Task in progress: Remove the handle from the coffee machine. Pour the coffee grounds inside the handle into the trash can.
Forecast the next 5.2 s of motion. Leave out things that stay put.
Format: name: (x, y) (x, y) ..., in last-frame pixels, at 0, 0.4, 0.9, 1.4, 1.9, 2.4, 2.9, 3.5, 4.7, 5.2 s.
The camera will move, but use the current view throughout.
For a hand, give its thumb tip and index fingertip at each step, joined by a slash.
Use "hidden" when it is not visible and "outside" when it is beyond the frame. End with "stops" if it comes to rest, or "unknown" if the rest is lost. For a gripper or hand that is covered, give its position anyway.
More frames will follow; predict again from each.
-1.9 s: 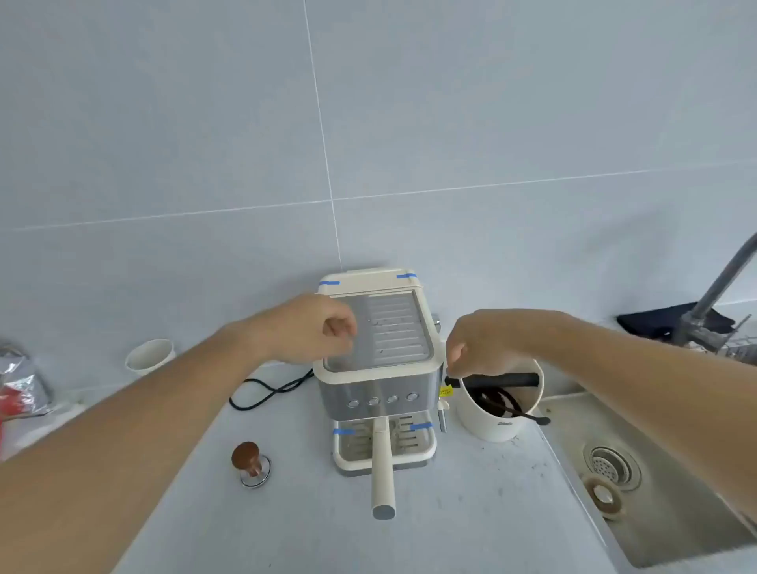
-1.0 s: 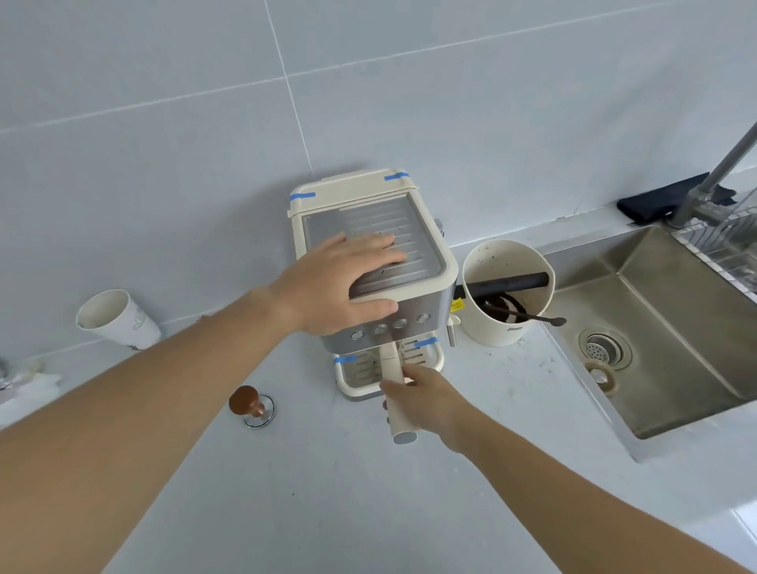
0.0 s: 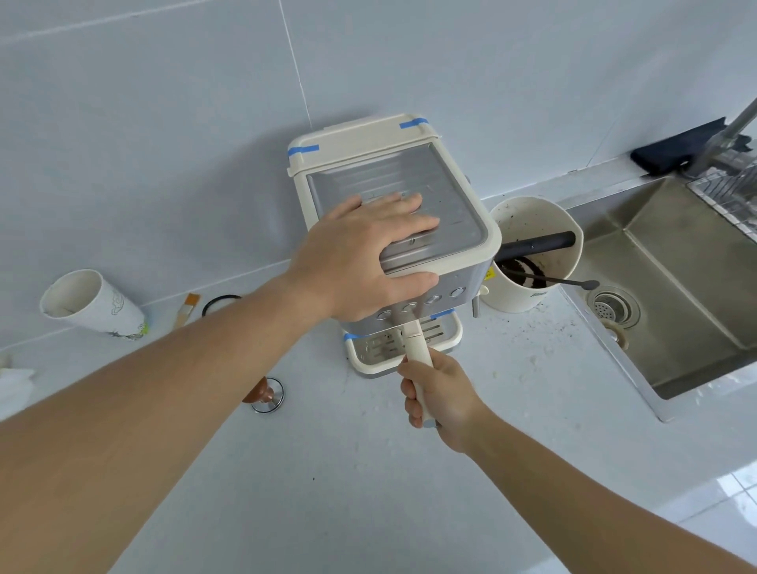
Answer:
cream-handled portafilter: (418, 352) (416, 353) (376, 356) (346, 350) (365, 355) (391, 387) (453, 422) (574, 409) (592, 250) (576, 240)
left hand: (433, 273)/(437, 215) (433, 274)/(436, 215) (427, 263)/(436, 215) (426, 264)/(435, 216) (426, 263)/(435, 214) (426, 263)/(434, 213) (431, 259)/(434, 209) (466, 227)/(444, 202) (486, 199)/(454, 174) (480, 199)/(456, 174)
right hand: (401, 373)/(405, 374) (400, 372)/(404, 373) (360, 365)/(359, 361) (322, 355)/(331, 345) (339, 364)/(344, 353) (363, 413)/(368, 400) (437, 464)/(428, 446) (570, 465)/(528, 433) (565, 284)/(562, 277) (558, 285)/(568, 259)

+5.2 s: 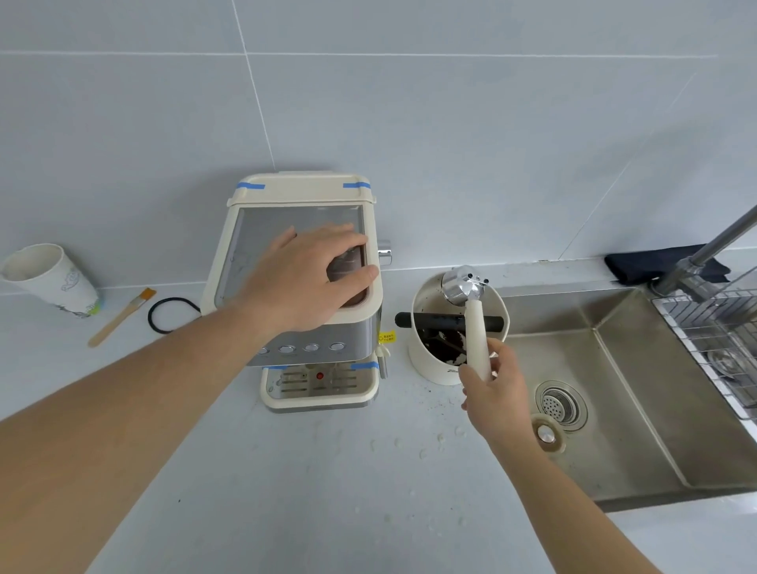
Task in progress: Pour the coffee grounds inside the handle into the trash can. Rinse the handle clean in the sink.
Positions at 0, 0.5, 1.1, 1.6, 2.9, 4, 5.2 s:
cream-handled portafilter: (474, 325) (468, 330) (466, 330) (463, 330) (474, 324) (486, 344) (742, 337)
left hand: (371, 266)/(368, 239) (370, 264)/(368, 238) (371, 263)/(368, 237) (371, 264)/(368, 238) (370, 264)/(368, 236) (370, 266)/(367, 238) (723, 312)/(716, 318)
right hand: (465, 366)/(476, 343) (462, 366)/(472, 346) (459, 365)/(468, 346) (455, 367)/(466, 349) (454, 363)/(473, 341) (486, 389)/(452, 364) outside/(755, 367)

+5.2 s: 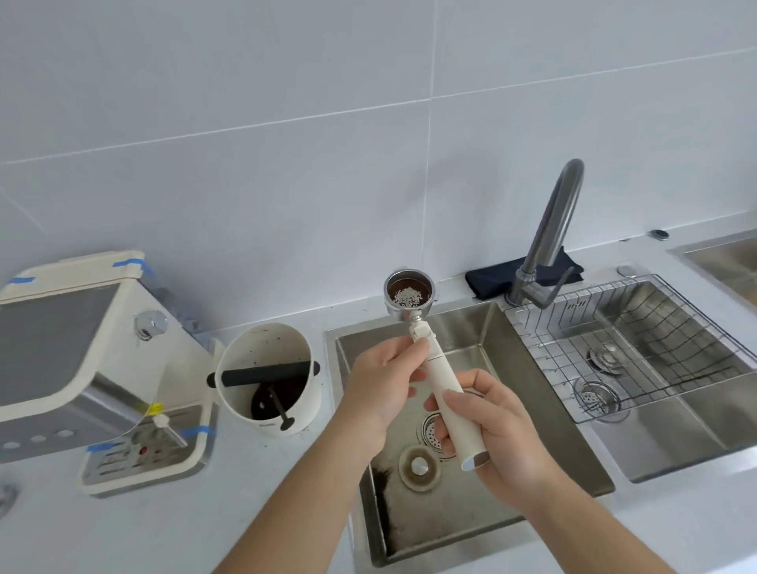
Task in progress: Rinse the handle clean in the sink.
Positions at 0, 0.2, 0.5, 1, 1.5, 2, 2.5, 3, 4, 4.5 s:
cream-handled portafilter: (435, 362) (460, 363) (484, 358) (499, 361) (511, 351) (519, 360) (516, 362) (511, 363) (523, 358) (504, 357)
left hand: (424, 339)/(433, 343) (457, 344)/(462, 353) (481, 340)/(487, 352) (501, 340)/(509, 345) (515, 336)/(525, 337) (524, 341)/(532, 340) (520, 344)/(529, 342) (517, 343)/(522, 341) (531, 337)/(537, 344) (519, 339)/(522, 348)
right hand: (440, 400)/(440, 392) (469, 396)/(467, 389) (506, 378)/(489, 371) (578, 279)/(573, 272) (567, 271)/(569, 269) (571, 276)/(574, 278) stops

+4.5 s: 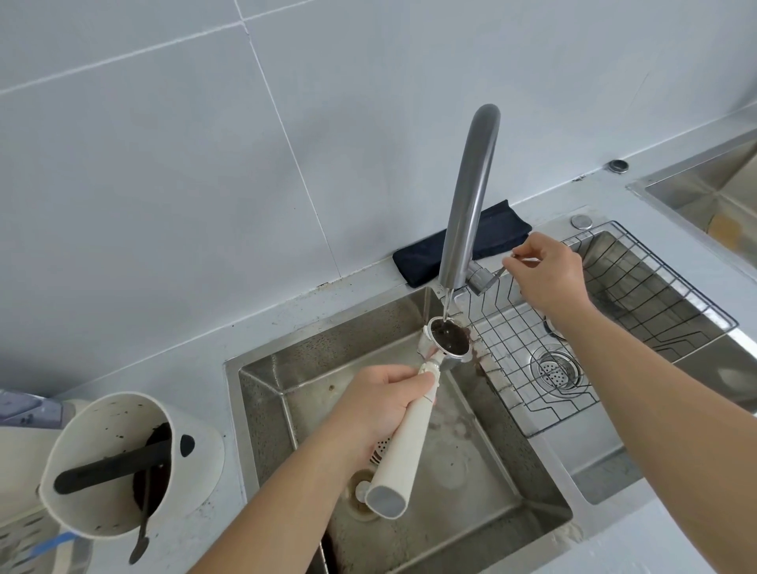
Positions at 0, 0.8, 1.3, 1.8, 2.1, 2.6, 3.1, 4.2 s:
cream-handled portafilter: (420, 406) (390, 393) (410, 374) (438, 371) (442, 381) (442, 399) (412, 400) (412, 362)
left hand: (438, 377)/(443, 388) (405, 366)/(415, 351) (418, 352)/(429, 330) (446, 347)/(456, 335) (447, 353)/(459, 350) (451, 367)/(460, 379) (429, 369)/(436, 376) (418, 340)/(424, 325)

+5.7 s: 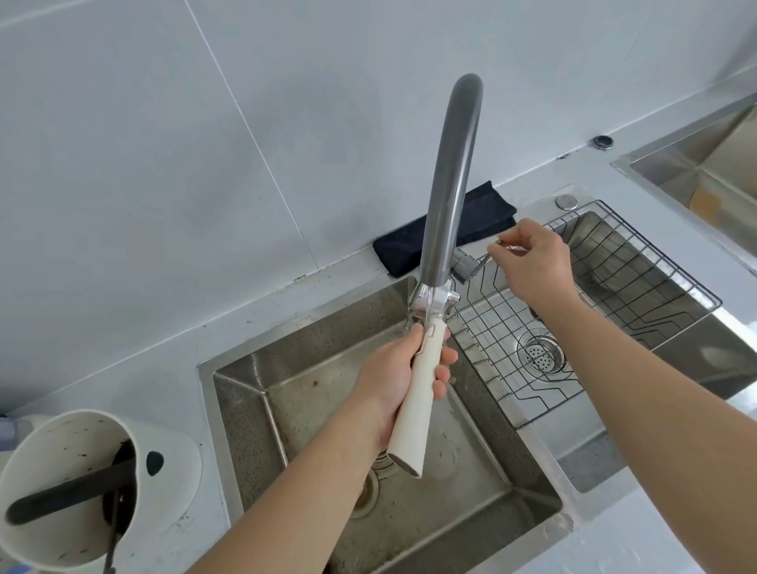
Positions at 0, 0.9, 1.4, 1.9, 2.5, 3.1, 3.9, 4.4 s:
cream-handled portafilter: (423, 373) (396, 404) (394, 386) (400, 372) (391, 391) (387, 391) (424, 386) (386, 407)
left hand: (427, 326)/(453, 340) (408, 368)/(423, 384) (416, 355)/(417, 351) (428, 353)/(424, 332) (418, 376)/(408, 354) (404, 366)/(405, 351) (438, 359)/(447, 359) (405, 387)/(411, 379)

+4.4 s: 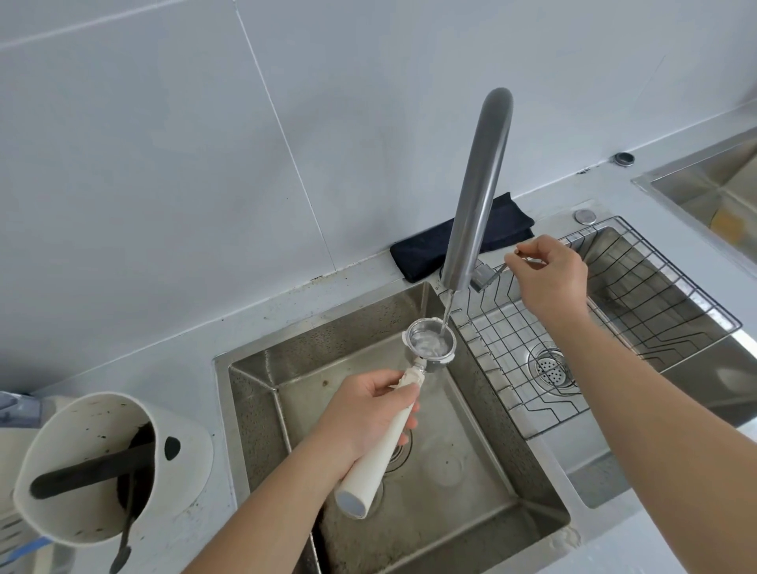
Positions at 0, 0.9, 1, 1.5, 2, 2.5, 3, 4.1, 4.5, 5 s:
cream-handled portafilter: (400, 407) (358, 368) (358, 369) (354, 395) (365, 406) (360, 409) (337, 436) (255, 555) outside outside
left hand: (419, 389)/(426, 382) (372, 384)/(377, 346) (373, 385)/(377, 350) (376, 390)/(369, 359) (377, 389)/(380, 368) (371, 393)/(371, 370) (349, 414)/(349, 393) (263, 501)/(265, 494) outside outside
right hand: (511, 254)/(514, 257) (514, 251)/(517, 254) (515, 251)/(517, 253) (515, 252)/(516, 253) (511, 248)/(513, 248) (507, 239)/(508, 236) (509, 251)/(510, 231) outside outside outside

